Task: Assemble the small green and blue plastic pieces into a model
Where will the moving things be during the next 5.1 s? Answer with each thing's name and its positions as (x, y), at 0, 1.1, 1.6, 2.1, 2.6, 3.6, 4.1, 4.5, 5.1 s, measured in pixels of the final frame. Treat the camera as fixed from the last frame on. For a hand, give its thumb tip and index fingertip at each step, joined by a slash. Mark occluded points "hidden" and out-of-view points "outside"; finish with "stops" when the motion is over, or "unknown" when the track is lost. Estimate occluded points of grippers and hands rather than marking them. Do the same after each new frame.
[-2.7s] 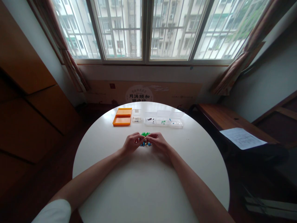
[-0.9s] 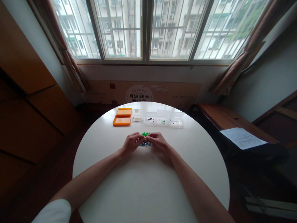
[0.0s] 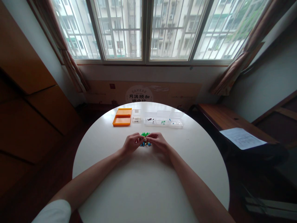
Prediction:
tiny pale plastic piece: (144, 138) (135, 128) (135, 128) (135, 128) (134, 127) (134, 117) hidden hidden hidden
left hand: (144, 140)/(145, 140) (136, 129)/(135, 129) (135, 128)/(134, 129) (135, 128)/(134, 129) (134, 128)/(133, 129) (134, 117)/(134, 117) (138, 136)/(140, 136) (138, 138)/(139, 138) (138, 138)/(139, 138)
right hand: (147, 139)/(145, 139) (152, 133)/(150, 133) stops

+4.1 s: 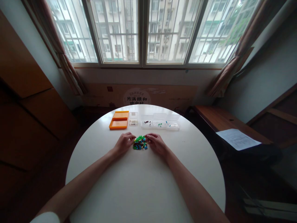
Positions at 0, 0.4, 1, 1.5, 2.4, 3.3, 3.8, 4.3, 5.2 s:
small green brick assembly: hidden hidden hidden hidden hidden (133, 142) (134, 138) (140, 139) (140, 141)
left hand: (135, 139)/(137, 139) (135, 141)/(136, 142) (135, 141)/(136, 141) (133, 140)/(134, 141) (133, 139)/(133, 139) (132, 138)/(132, 139) (134, 137)/(134, 138) (139, 141)/(138, 141) (140, 143)/(139, 143)
right hand: (147, 136)/(145, 137) (148, 136)/(146, 136) (147, 136)/(146, 136) (148, 136)/(146, 136) (156, 131)/(153, 131) (156, 131)/(153, 131) (154, 132)/(151, 132) (144, 140)/(142, 140) (141, 142)/(140, 144)

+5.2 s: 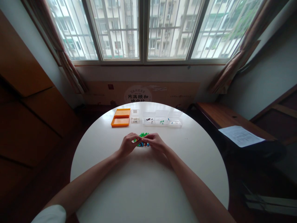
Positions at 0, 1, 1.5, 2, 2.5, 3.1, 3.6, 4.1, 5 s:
left hand: (142, 140)/(142, 140) (145, 141)/(145, 135) (144, 140)/(144, 135) (143, 140)/(144, 136) (144, 140)/(144, 136) (144, 140)/(142, 140) (142, 139)/(141, 139) stops

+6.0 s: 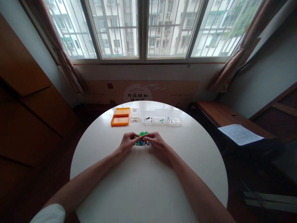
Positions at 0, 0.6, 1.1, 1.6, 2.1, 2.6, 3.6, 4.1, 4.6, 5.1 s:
tiny orange-brown plastic piece: hidden (140, 137) (140, 138) (119, 122) (115, 122) (117, 122) hidden hidden hidden hidden
left hand: (141, 137)/(140, 138) (142, 137)/(140, 138) (141, 137)/(140, 138) (120, 123)/(119, 123) (116, 122)/(115, 122) (117, 122)/(116, 122) (123, 126)/(122, 125) (123, 126)/(122, 125) (116, 125)/(117, 123) (120, 126)/(118, 122)

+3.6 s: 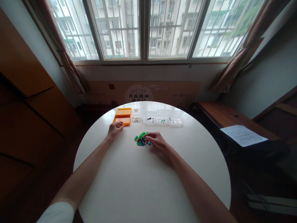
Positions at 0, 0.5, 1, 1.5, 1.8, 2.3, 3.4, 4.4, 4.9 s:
left hand: (124, 126)/(124, 126) (124, 126)/(123, 126) (117, 126)/(119, 123) (121, 126)/(120, 123) (123, 128)/(120, 123) (122, 128)/(119, 123) (132, 133)/(134, 132) (134, 136)/(131, 140) (134, 136)/(131, 139)
right hand: (146, 137)/(143, 137) (146, 137)/(143, 137) (146, 137)/(143, 137) (146, 137)/(143, 137) (146, 138)/(143, 137) (146, 138)/(143, 137) (153, 130)/(151, 130) (153, 138)/(152, 139) (152, 138)/(151, 139)

